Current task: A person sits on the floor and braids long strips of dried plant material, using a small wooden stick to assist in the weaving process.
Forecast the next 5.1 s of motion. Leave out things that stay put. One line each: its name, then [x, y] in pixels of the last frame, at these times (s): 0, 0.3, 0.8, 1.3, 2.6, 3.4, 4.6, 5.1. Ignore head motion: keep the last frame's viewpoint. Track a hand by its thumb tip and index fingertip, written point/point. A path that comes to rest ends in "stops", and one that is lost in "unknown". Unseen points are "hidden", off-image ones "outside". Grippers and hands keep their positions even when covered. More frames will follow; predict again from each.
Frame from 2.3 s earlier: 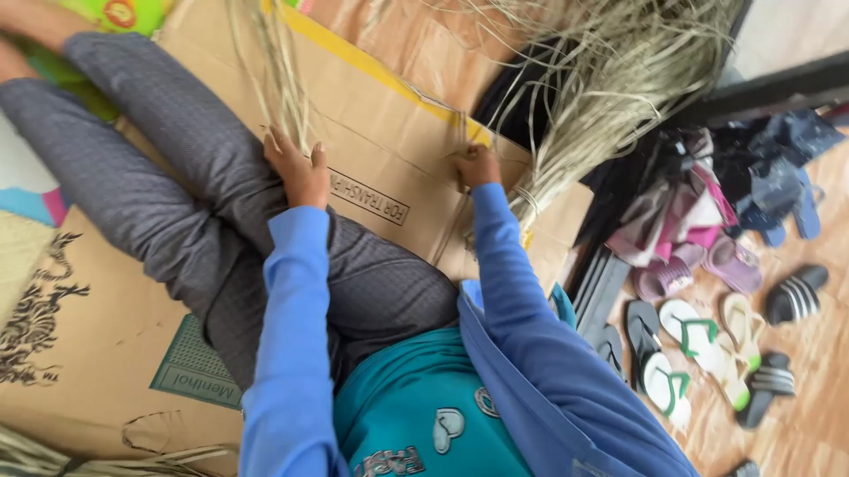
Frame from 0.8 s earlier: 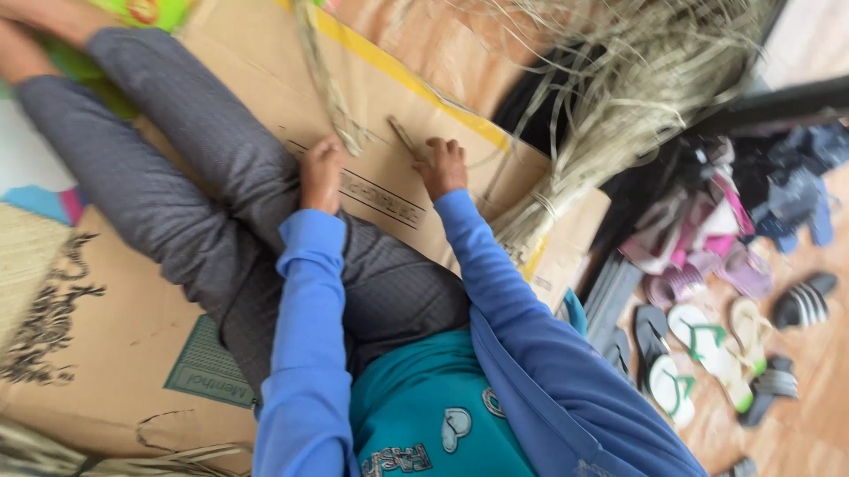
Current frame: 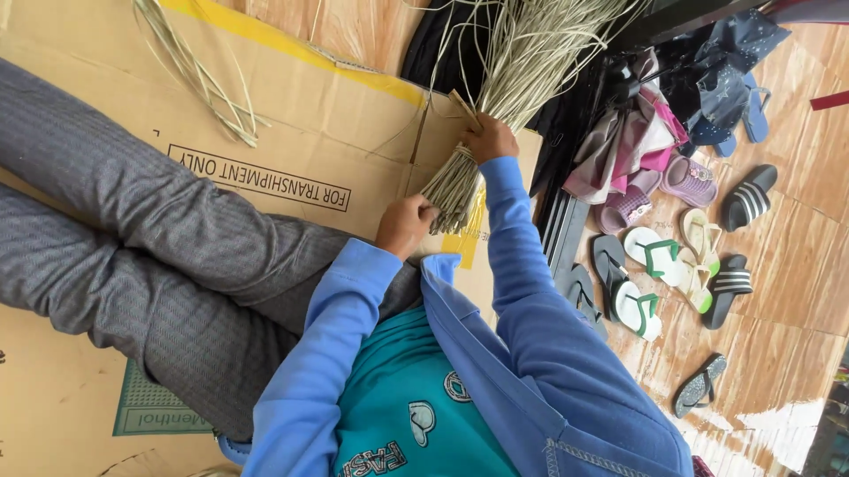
small wooden stick: [466, 113] [465, 113] [467, 109] [466, 107] [446, 140] [467, 116] [282, 214] [278, 217]
split dried leaf strand: hidden hidden [428, 199] [392, 204] [278, 225] [296, 261] [253, 222] [254, 224]
left hand: [433, 212]/[431, 211] [434, 218]/[426, 213] [421, 212]/[426, 206] [328, 241]/[340, 237] [381, 232]/[369, 209] [214, 328]/[214, 323] [244, 238]/[245, 260] [243, 234]/[244, 251]
right hand: [465, 136]/[472, 130] [462, 133]/[472, 134] [461, 134]/[470, 132] [462, 129]/[468, 128] [459, 157]/[457, 145] [466, 133]/[477, 136] [258, 217]/[262, 220] [254, 229]/[264, 229]

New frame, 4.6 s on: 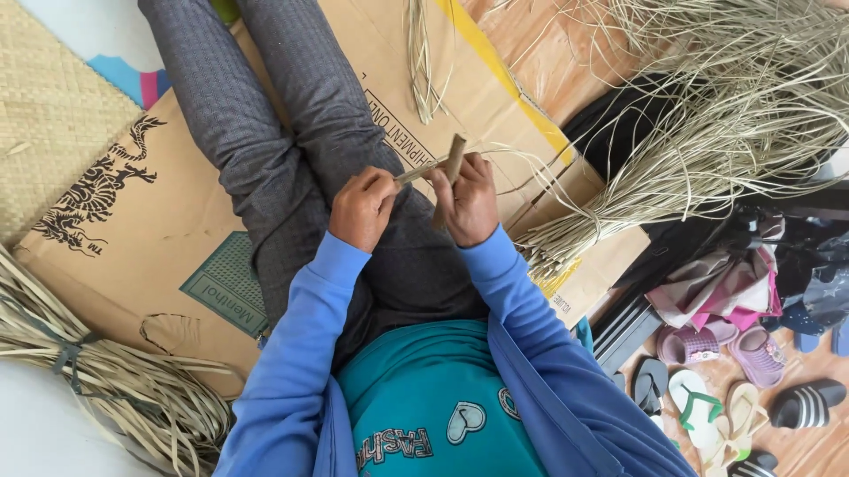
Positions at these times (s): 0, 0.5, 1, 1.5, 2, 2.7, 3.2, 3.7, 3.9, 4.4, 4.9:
small wooden stick: [448, 179] [439, 180] [429, 186] [427, 181] [488, 173] [481, 170] [533, 177] [514, 185] [505, 192] [492, 176] [490, 168]
split dried leaf strand: [418, 174] [415, 175] [413, 185] [406, 194] [408, 165] [401, 168] [396, 185] [372, 176] [381, 167] [401, 139] [364, 135]
thin dried leaf strip: hidden hidden hidden hidden hidden hidden hidden hidden hidden [448, 229] [271, 233]
left hand: [396, 183]/[391, 200] [399, 180]/[395, 192] [412, 186]/[407, 196] [398, 209]/[396, 199] [348, 176]/[334, 122] [468, 217]/[453, 228] [199, 193]/[199, 195] [466, 188]/[471, 171] [488, 221]/[480, 219] [456, 258]/[450, 274] [36, 268]/[48, 257]
right hand: [433, 171]/[426, 176] [418, 179]/[419, 183] [422, 164]/[422, 195] [414, 174]/[427, 206] [473, 163]/[484, 199] [469, 176]/[481, 203] [524, 175]/[526, 201] [500, 186]/[502, 213] [489, 197]/[502, 226] [476, 178]/[487, 211] [478, 169]/[488, 195]

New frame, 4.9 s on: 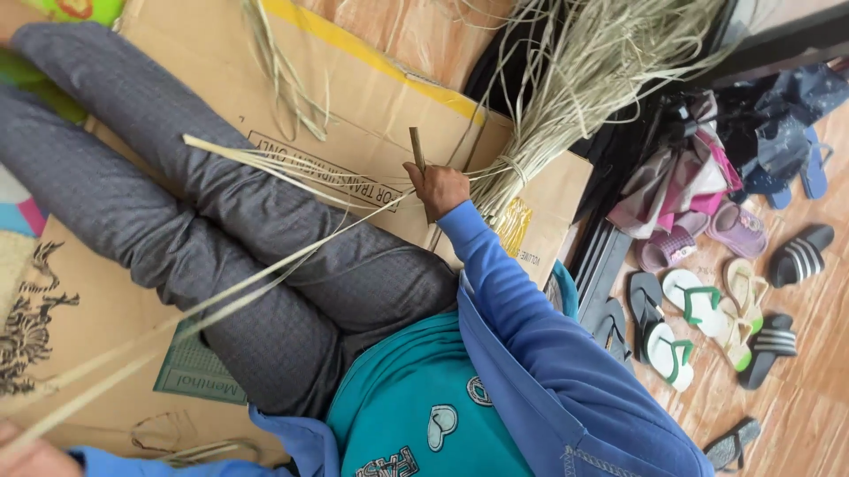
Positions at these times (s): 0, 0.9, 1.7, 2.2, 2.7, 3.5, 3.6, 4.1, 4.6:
small wooden stick: [419, 162] [326, 189] [375, 150] [335, 163] [403, 114] [356, 180] [345, 192] [337, 194] [325, 191]
split dried leaf strand: [285, 170] [268, 166] [292, 158] [295, 157] [303, 164] [298, 208] [295, 212] [299, 215] [307, 221]
thin dried leaf strip: [225, 294] [185, 272] [149, 321] [295, 399] stops
left hand: [6, 402]/[16, 388] [328, 250]/[322, 263] [42, 296]/outside [262, 159]/[266, 134] [245, 165]/[248, 159] [283, 231]/[289, 233] [289, 236]/[294, 238] [292, 243]/[298, 240] [295, 228]/[300, 231]
right hand: [407, 167]/[428, 188] [309, 209]/[349, 216] [356, 138]/[369, 174] [310, 148]/[328, 172] [394, 90]/[377, 117] [339, 177]/[325, 198] [326, 189]/[318, 208] [316, 189]/[318, 215] [300, 188]/[333, 220]

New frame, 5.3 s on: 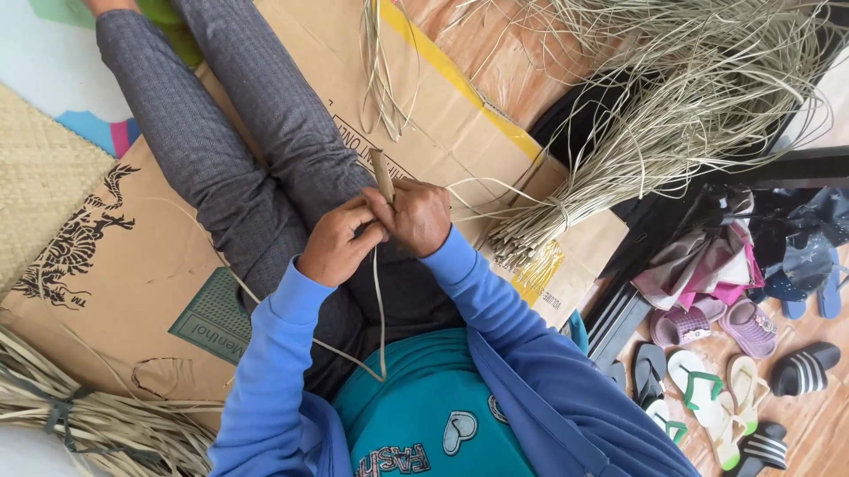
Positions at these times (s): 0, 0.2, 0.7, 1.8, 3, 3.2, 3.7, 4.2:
small wooden stick: [385, 183] [404, 163] [465, 162] [426, 170] [381, 185] [378, 180] [392, 150] [415, 155]
split dried leaf strand: [382, 219] [396, 223] [339, 195] [300, 264] [368, 229] [375, 252] [369, 234] [358, 257]
left hand: [387, 222]/[387, 232] [391, 225]/[389, 244] [263, 215]/[266, 189] [414, 213]/[416, 225] [333, 206]/[342, 193] [369, 226]/[364, 224] [310, 277]/[318, 288] outside
right hand: [365, 192]/[396, 214] [383, 172]/[414, 194] [449, 150]/[464, 182] [412, 170]/[429, 199] [354, 196]/[398, 217] [351, 197]/[395, 212] [370, 156]/[406, 181] [395, 147]/[414, 178]

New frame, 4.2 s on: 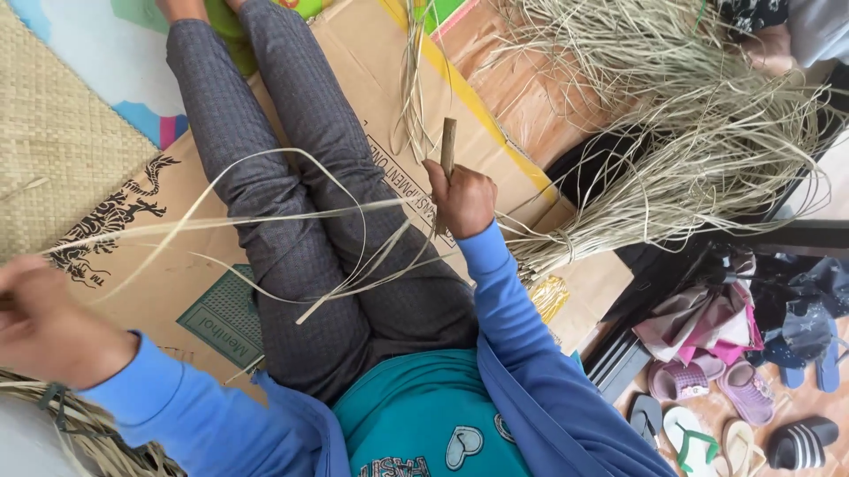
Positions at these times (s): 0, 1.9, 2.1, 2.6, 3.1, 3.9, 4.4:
small wooden stick: [444, 172] [471, 159] [458, 162] [456, 164] [493, 185] [548, 284] [475, 248]
split dried leaf strand: [371, 265] [370, 260] [370, 260] [377, 264] [377, 241] [376, 228] [388, 224]
right hand: [428, 163]/[441, 194] [458, 146]/[463, 182] [441, 148]/[452, 186] [443, 149]/[441, 190] [480, 172]/[455, 203] [532, 291]/[487, 292] [478, 250]/[434, 256]

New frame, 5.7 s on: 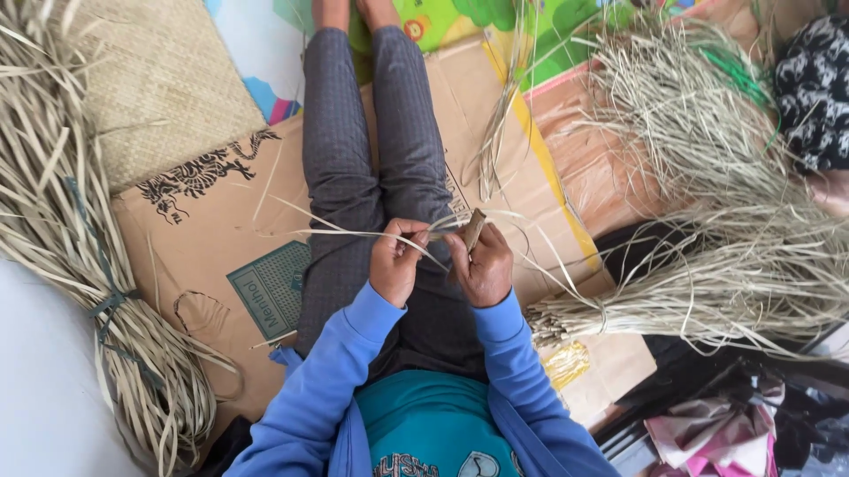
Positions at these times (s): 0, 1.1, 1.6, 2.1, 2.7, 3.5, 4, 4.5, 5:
small wooden stick: [470, 238] [466, 224] [450, 234] [457, 236] [449, 247] [571, 232] [478, 239] [461, 227] [522, 229]
split dried leaf strand: [442, 228] [443, 227] [435, 232] [437, 244] [434, 240] [451, 238] [460, 248] [449, 252] [453, 263]
left hand: [426, 235]/[426, 232] [434, 235]/[437, 233] [435, 243]/[435, 236] [436, 249]/[437, 248] [435, 244]/[434, 239] [440, 240]/[433, 242] [457, 255]/[453, 252] [447, 257]/[437, 261] [412, 270]/[405, 284]
right hand: [445, 235]/[453, 244] [444, 240]/[455, 239] [446, 244]/[454, 241] [454, 254]/[464, 248] [450, 248]/[448, 240] [545, 228]/[533, 232] [465, 231]/[476, 252] [445, 230]/[470, 251] [511, 211]/[525, 239]

